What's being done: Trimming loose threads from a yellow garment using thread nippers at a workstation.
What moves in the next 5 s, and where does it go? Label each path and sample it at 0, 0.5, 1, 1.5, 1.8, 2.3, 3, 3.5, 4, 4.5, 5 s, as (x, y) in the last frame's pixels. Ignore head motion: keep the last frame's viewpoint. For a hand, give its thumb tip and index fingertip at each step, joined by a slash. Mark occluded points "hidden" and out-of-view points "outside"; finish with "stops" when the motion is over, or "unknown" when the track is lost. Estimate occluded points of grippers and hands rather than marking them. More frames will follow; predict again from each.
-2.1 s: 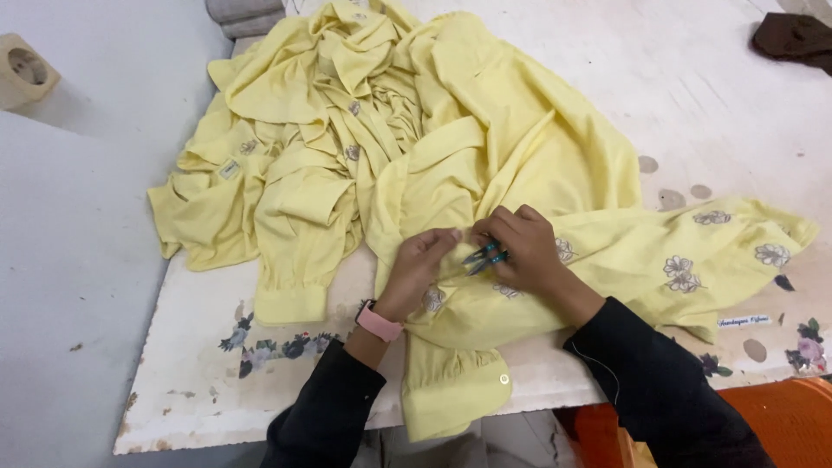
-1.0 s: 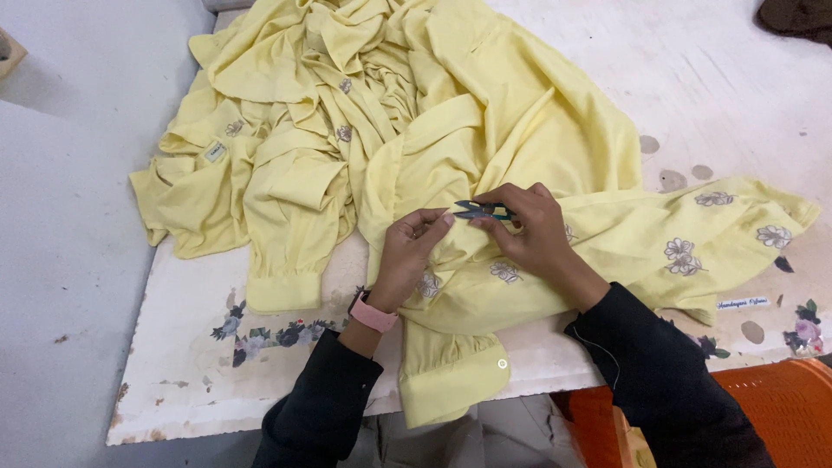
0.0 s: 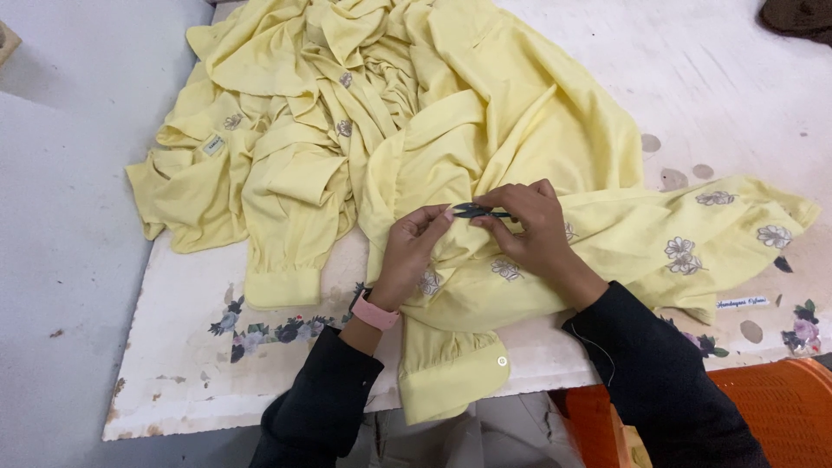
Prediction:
teal and black thread nippers: (482, 212) (492, 204) (488, 206) (533, 191) (519, 194) (485, 213) (486, 216) (558, 181) (514, 202) (515, 205) (494, 215)
yellow flower-embroidered shirt: (543, 170) (543, 169) (543, 167) (547, 153) (547, 153) (545, 168) (546, 167) (527, 191) (544, 152) (545, 165) (546, 174)
left hand: (451, 212)/(454, 206) (454, 214)/(458, 207) (454, 215)/(457, 210) (469, 244)/(449, 231) (476, 229)/(446, 226) (466, 223)/(438, 223) (474, 235)/(448, 229) (416, 223)/(396, 214) (458, 223)/(429, 223) (465, 236)/(436, 226) (460, 227)/(436, 223)
right hand: (474, 215)/(475, 197) (477, 210)/(479, 190) (475, 213)/(479, 196) (504, 194)/(506, 188) (501, 193)/(506, 179) (473, 219)/(477, 202) (469, 225)/(474, 204) (521, 176)/(531, 169) (501, 206)/(495, 182) (483, 208)/(482, 198) (473, 218)/(491, 207)

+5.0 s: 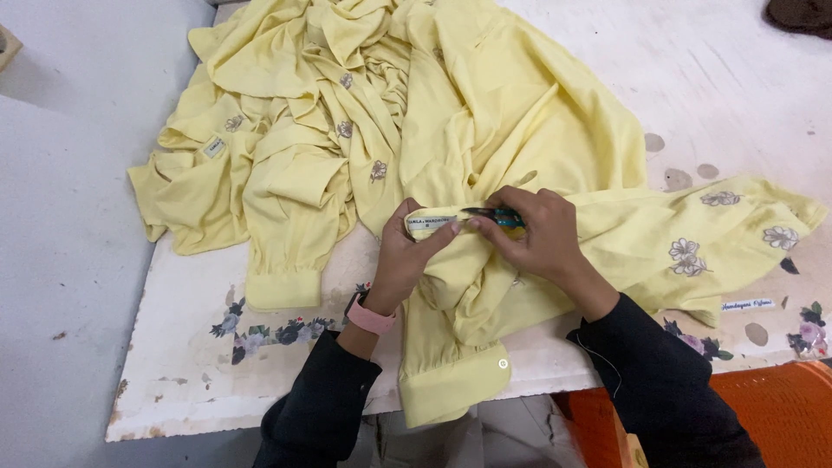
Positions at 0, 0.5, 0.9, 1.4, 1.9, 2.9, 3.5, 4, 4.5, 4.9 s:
teal and black thread nippers: (494, 216) (491, 223) (474, 246) (526, 206) (541, 202) (469, 223) (468, 225) (585, 173) (622, 278) (743, 214)
yellow flower-embroidered shirt: (546, 174) (546, 175) (543, 174) (542, 167) (543, 157) (543, 169) (543, 169) (524, 194) (541, 210) (547, 235)
left hand: (460, 228)/(435, 224) (464, 236)/(438, 228) (467, 254)/(443, 227) (455, 224)/(453, 215) (422, 214)/(438, 206) (464, 234)/(447, 218) (464, 242)/(450, 215) (320, 199)/(247, 191) (421, 264)/(401, 235) (238, 226)/(284, 202)
right hand: (473, 219)/(491, 208) (470, 222)/(486, 222) (456, 250)/(451, 227) (491, 208)/(496, 205) (496, 204)/(495, 200) (467, 226)/(470, 213) (466, 226)/(469, 216) (538, 176)/(566, 169) (593, 270)/(591, 248) (692, 171)/(687, 185)

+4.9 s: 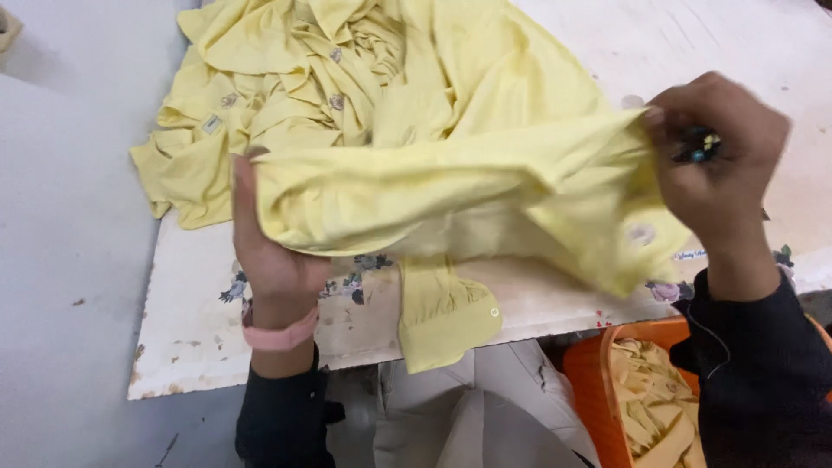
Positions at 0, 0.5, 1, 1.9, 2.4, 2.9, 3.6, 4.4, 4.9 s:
teal and black thread nippers: (695, 146) (559, 198) (461, 274) (548, 127) (500, 161) (500, 169) (481, 193) (501, 165) (511, 163)
yellow flower-embroidered shirt: (520, 169) (481, 201) (475, 212) (517, 187) (551, 181) (553, 184) (536, 160) (552, 176) (542, 134)
left hand: (242, 166)/(282, 147) (281, 218)/(288, 210) (337, 292)/(325, 255) (470, 134)/(480, 123) (470, 220)/(460, 197) (448, 199)/(448, 204) (445, 198)/(445, 198) (361, 147)/(361, 137) (423, 171)/(418, 164)
right hand: (652, 111)/(647, 123) (535, 207)/(546, 183) (455, 310)/(446, 263) (514, 124)/(524, 109) (471, 159)/(474, 155) (473, 163)/(473, 157) (462, 195)/(476, 183) (485, 164)/(486, 166) (487, 168)/(484, 161)

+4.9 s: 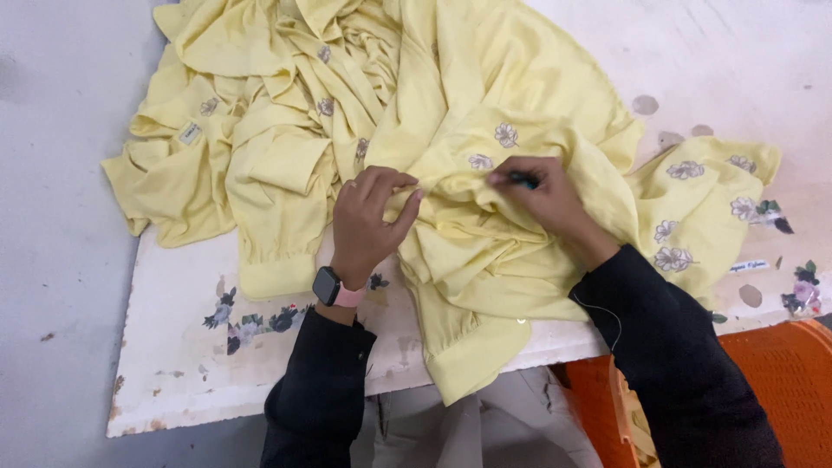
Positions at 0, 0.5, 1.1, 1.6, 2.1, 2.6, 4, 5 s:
teal and black thread nippers: (517, 179) (589, 130) (540, 164) (470, 192) (455, 206) (456, 258) (575, 151) (559, 164)
yellow flower-embroidered shirt: (553, 149) (536, 185) (514, 201) (542, 142) (553, 151) (545, 173) (535, 187) (527, 194)
left hand: (420, 191)/(414, 184) (438, 205)/(436, 202) (387, 178)/(361, 161) (438, 201)/(428, 202) (426, 191)/(418, 195) (435, 200)/(410, 176) (459, 230)/(453, 193) (380, 288)/(409, 273)
right hand: (490, 185)/(487, 178) (558, 113)/(553, 117) (507, 158)/(520, 126) (478, 190)/(474, 176) (469, 199)/(469, 200) (459, 232)/(469, 239) (549, 133)/(546, 134) (527, 141)/(537, 151)

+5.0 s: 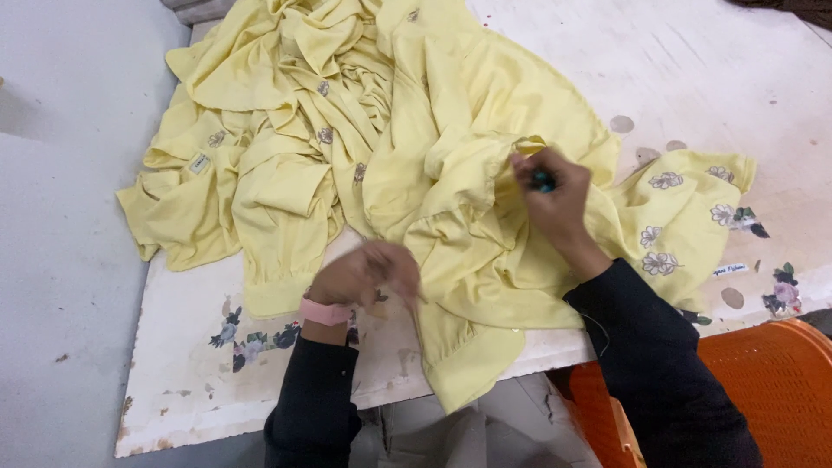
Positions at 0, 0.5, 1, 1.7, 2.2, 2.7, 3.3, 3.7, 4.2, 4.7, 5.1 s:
teal and black thread nippers: (541, 179) (823, 95) (704, 149) (595, 198) (504, 219) (501, 235) (491, 259) (514, 243) (528, 231) (512, 243) (499, 260)
yellow flower-embroidered shirt: (514, 208) (590, 177) (520, 89) (501, 225) (487, 248) (482, 261) (485, 205) (482, 230) (485, 229) (481, 229) (482, 215)
left hand: (378, 298)/(405, 284) (451, 233)/(443, 198) (35, 35)/outside (352, 217)/(347, 197) (461, 253)/(451, 237) (459, 243)/(447, 219) (460, 249)/(445, 202) (460, 253)/(444, 201) (458, 249)/(443, 200) (452, 238)/(434, 199) (451, 239)/(432, 202)
right hand: (510, 159)/(519, 168) (728, 81)/(743, 54) outside (567, 207)/(561, 196) (483, 225)/(480, 208) (478, 222)/(475, 219) (467, 237)/(470, 234) (495, 220)/(499, 221) (500, 211)/(502, 217) (491, 215)/(496, 218) (470, 237)/(473, 235)

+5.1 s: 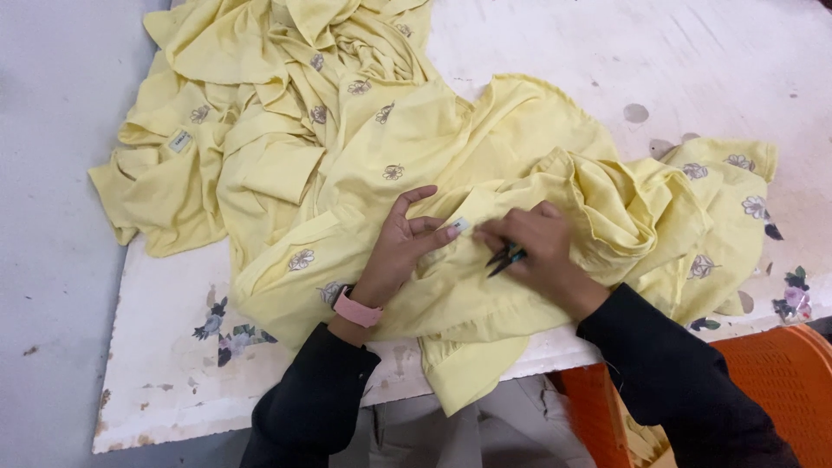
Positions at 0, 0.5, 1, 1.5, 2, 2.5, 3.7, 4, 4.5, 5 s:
teal and black thread nippers: (506, 259) (516, 252) (534, 231) (493, 267) (527, 219) (593, 143) (465, 201) (459, 200) (492, 201) (459, 207)
yellow flower-embroidered shirt: (489, 208) (477, 230) (488, 230) (492, 216) (491, 221) (498, 210) (521, 168) stops
left hand: (453, 233)/(434, 192) (449, 226)/(431, 188) (452, 228)/(435, 182) (439, 237)/(429, 243) (412, 219)/(382, 210) (364, 189)/(359, 186) (431, 207)/(433, 196) (432, 207)/(432, 195) (451, 217)/(446, 212) (434, 213)/(431, 209)
right hand: (476, 232)/(479, 231) (484, 228)/(484, 231) (509, 204)/(507, 207) (504, 229)/(500, 238) (524, 201)/(522, 187) (584, 143)/(591, 127) (463, 204)/(462, 185) (469, 202)/(464, 189) (467, 204)/(468, 191) (453, 211)/(451, 191)

